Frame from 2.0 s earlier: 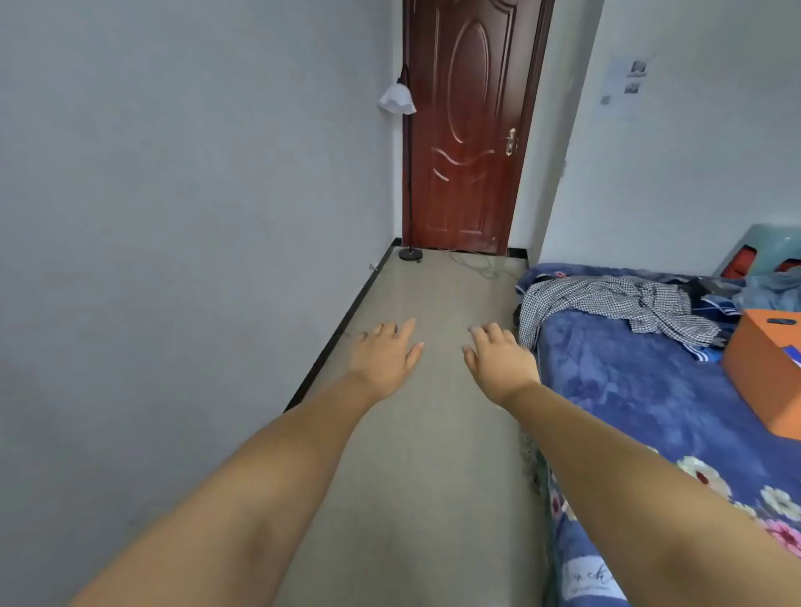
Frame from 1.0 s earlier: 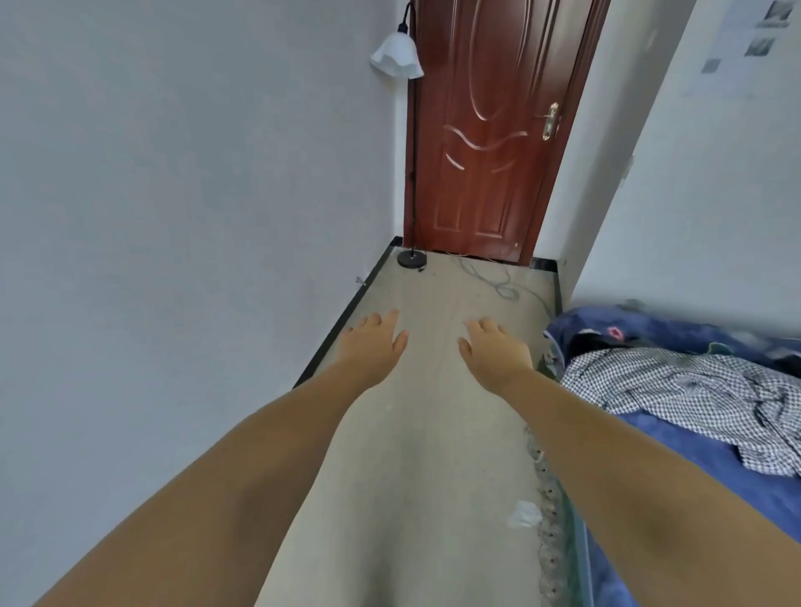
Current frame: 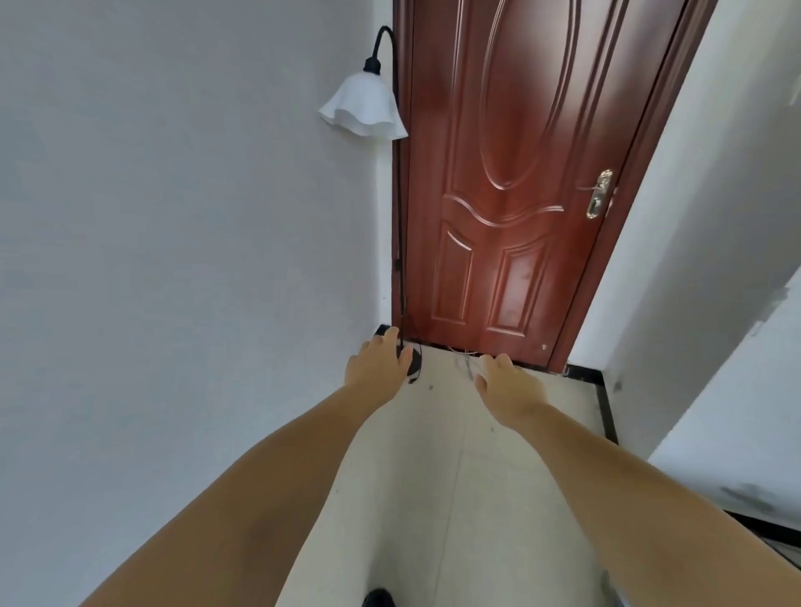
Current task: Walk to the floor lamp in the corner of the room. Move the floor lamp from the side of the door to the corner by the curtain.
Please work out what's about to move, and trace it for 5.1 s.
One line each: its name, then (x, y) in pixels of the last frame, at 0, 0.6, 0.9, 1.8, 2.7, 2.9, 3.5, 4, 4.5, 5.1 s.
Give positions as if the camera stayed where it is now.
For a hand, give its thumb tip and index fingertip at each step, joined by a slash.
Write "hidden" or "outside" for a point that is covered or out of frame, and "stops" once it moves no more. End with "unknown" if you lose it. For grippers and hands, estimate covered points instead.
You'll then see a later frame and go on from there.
black floor lamp with white shade: (399, 225) (399, 225) (399, 225) (391, 246) (389, 243) (384, 248) (372, 226) (362, 260) (358, 419) hidden
black power cord with inline switch: hidden (399, 260) (399, 260) (401, 298) (399, 276) (390, 268) (384, 255) (376, 305) (387, 473) hidden
left hand: (407, 346)/(395, 331) (423, 228)/(414, 226) (419, 226)/(410, 227) (398, 243)/(401, 248) (398, 239)/(400, 243) (398, 234)/(401, 233) (389, 207)/(396, 210) (388, 234)/(412, 227) (398, 355)/(427, 346) unknown
right hand: (479, 373)/(486, 366) (463, 251)/(466, 251) (453, 238)/(454, 239) (421, 289)/(417, 287) (408, 269)/(404, 269) (396, 264)/(392, 267) (391, 245)/(397, 248) (400, 283)/(400, 292) (428, 416)/(427, 429) outside

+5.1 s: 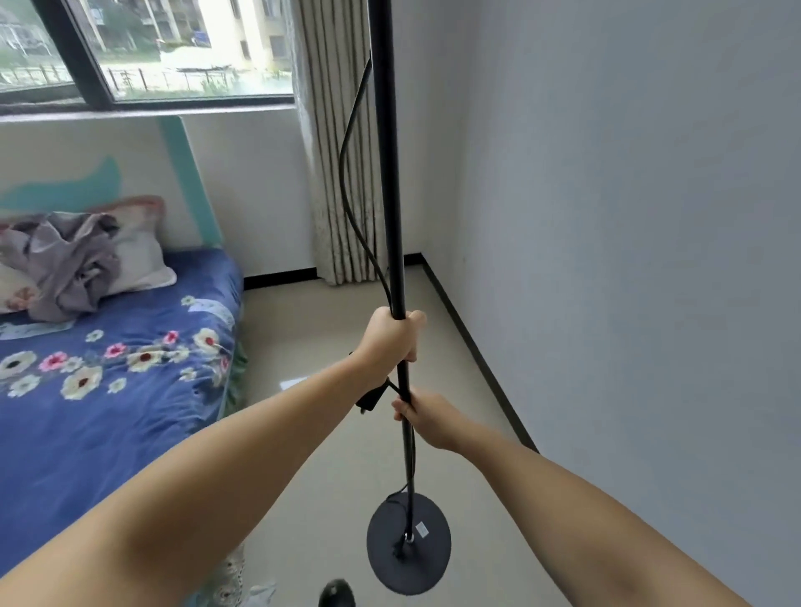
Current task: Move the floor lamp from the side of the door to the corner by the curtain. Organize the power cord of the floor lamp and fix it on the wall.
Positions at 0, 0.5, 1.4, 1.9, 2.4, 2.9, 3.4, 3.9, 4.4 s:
black floor lamp with white shade: (398, 310) (364, 208) (393, 175) (408, 184) (411, 194) (408, 196) (413, 190) stops
black power cord with inline switch: (387, 382) (348, 223) (372, 153) (393, 161) (399, 170) (409, 190) (427, 217) (438, 222) (445, 221)
left hand: (415, 322)/(409, 337) (363, 187)/(354, 188) (391, 144)/(386, 146) (409, 154)/(405, 156) (414, 165)/(410, 167) (406, 179)/(405, 181) (424, 199)/(423, 198) (441, 215)/(436, 222) (445, 216)/(442, 222)
right hand: (396, 401)/(396, 413) (355, 240)/(357, 250) (382, 174)/(381, 176) (400, 181)/(399, 181) (405, 188)/(404, 189) (418, 201)/(414, 206) (429, 246)/(427, 246) (440, 221)/(439, 226) (449, 222)/(447, 227)

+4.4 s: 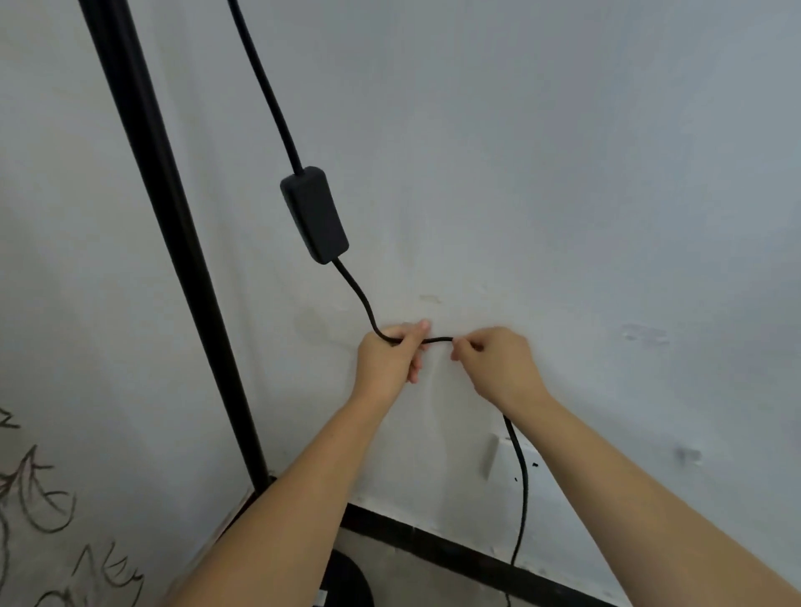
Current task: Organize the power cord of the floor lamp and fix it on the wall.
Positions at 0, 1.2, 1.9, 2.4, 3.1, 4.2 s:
black power cord with inline switch: (438, 339) (520, 334) (537, 329) (535, 322) (532, 314) (533, 310)
right hand: (462, 335)/(457, 359) (667, 340)/(651, 358) (680, 371)/(659, 393) (697, 488)/(672, 489) (564, 561)/(548, 572) (540, 535)/(543, 544)

